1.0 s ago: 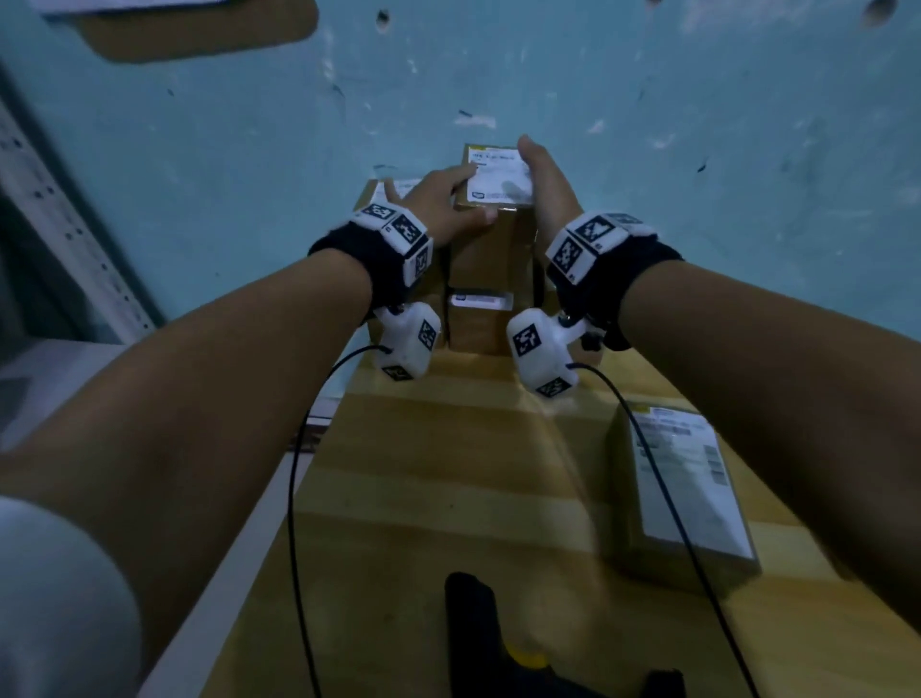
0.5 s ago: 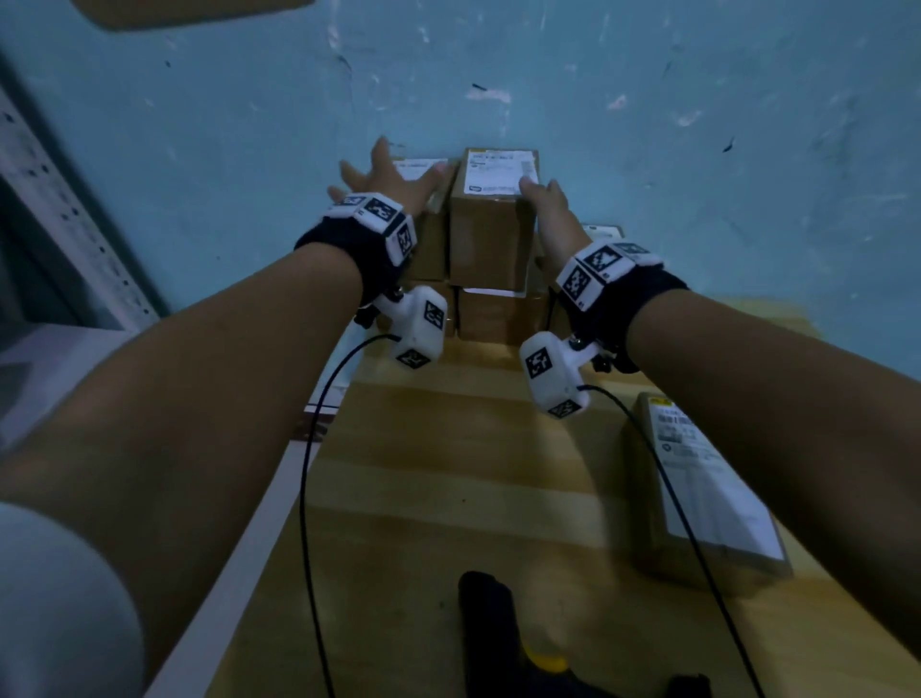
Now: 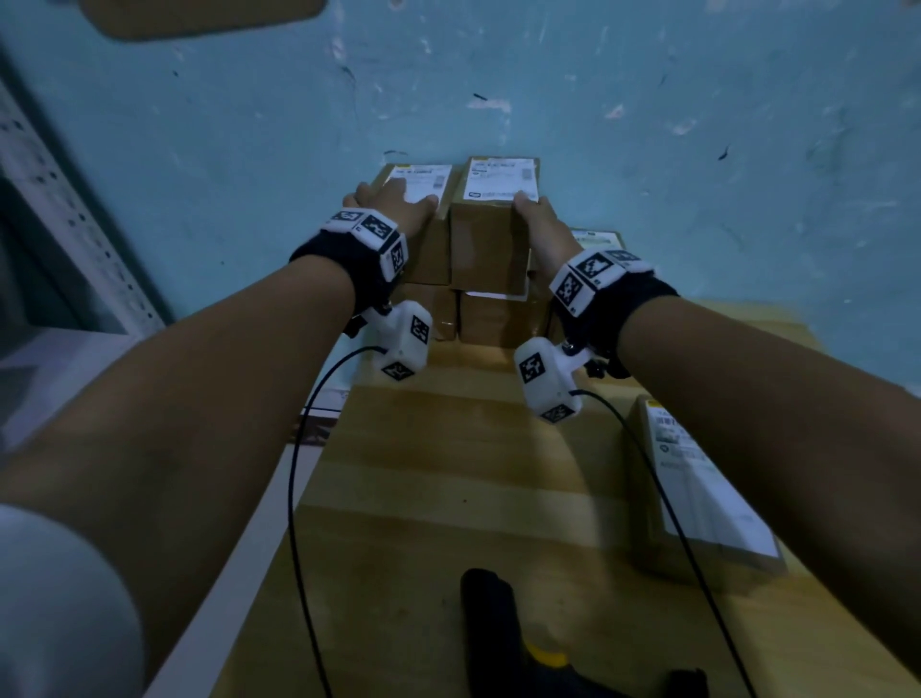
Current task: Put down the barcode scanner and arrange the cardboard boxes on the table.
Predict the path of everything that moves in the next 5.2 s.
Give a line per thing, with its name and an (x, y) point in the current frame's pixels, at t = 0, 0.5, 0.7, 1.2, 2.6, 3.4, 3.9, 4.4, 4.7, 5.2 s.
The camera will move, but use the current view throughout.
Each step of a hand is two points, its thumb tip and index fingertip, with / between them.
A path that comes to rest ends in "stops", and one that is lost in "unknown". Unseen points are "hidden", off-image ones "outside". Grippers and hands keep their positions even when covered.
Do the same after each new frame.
small flat cardboard box with white label: (702, 494) (702, 494) (702, 494) (704, 493) (592, 230) (587, 222) (597, 240) stops
large wide cardboard box with white label: hidden outside outside outside outside outside outside outside outside (865, 183)
left hand: (432, 203)/(396, 183) (596, 226)/(519, 201) (690, 282)/(602, 272) (707, 452)/(669, 474) (599, 271)/(578, 216) (565, 273)/(566, 250) (713, 284)/(692, 254) outside outside/(887, 457) outside/(815, 147)
right hand: (514, 195)/(532, 198) (760, 150)/(744, 176) (884, 232)/(838, 251) (770, 470)/(728, 490) (582, 238)/(611, 246) (593, 230)/(610, 246) (791, 236)/(786, 264) outside outside (919, 188)/(915, 192)

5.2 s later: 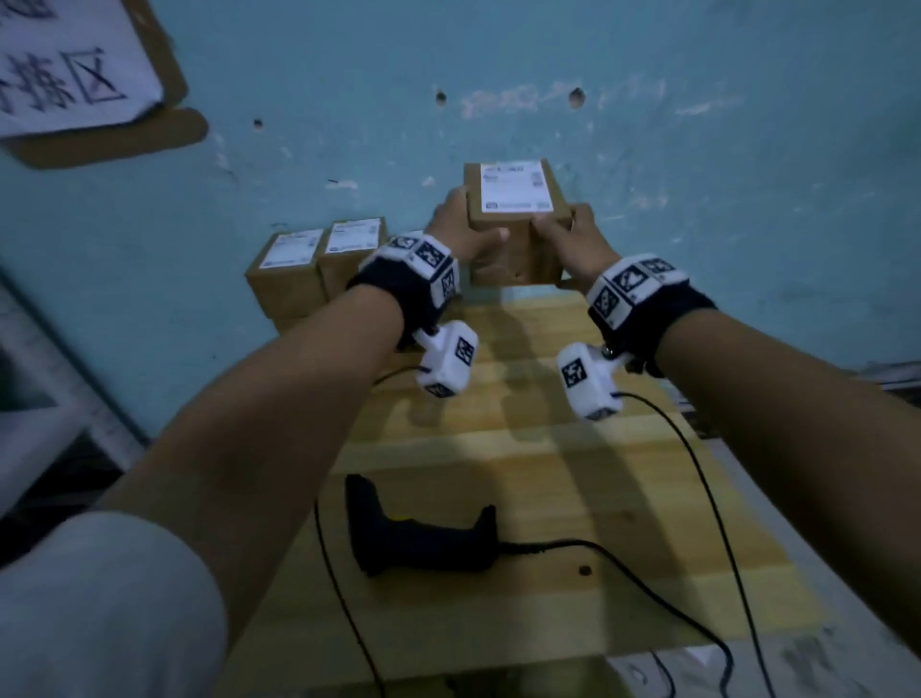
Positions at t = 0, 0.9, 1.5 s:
large wide cardboard box with white label: (515, 220) (418, 217) (414, 220)
left hand: (522, 241)/(487, 205) (400, 218)/(383, 198) (391, 216)/(370, 192)
right hand: (533, 221)/(551, 220) (420, 212)/(431, 203) (413, 223)/(446, 213)

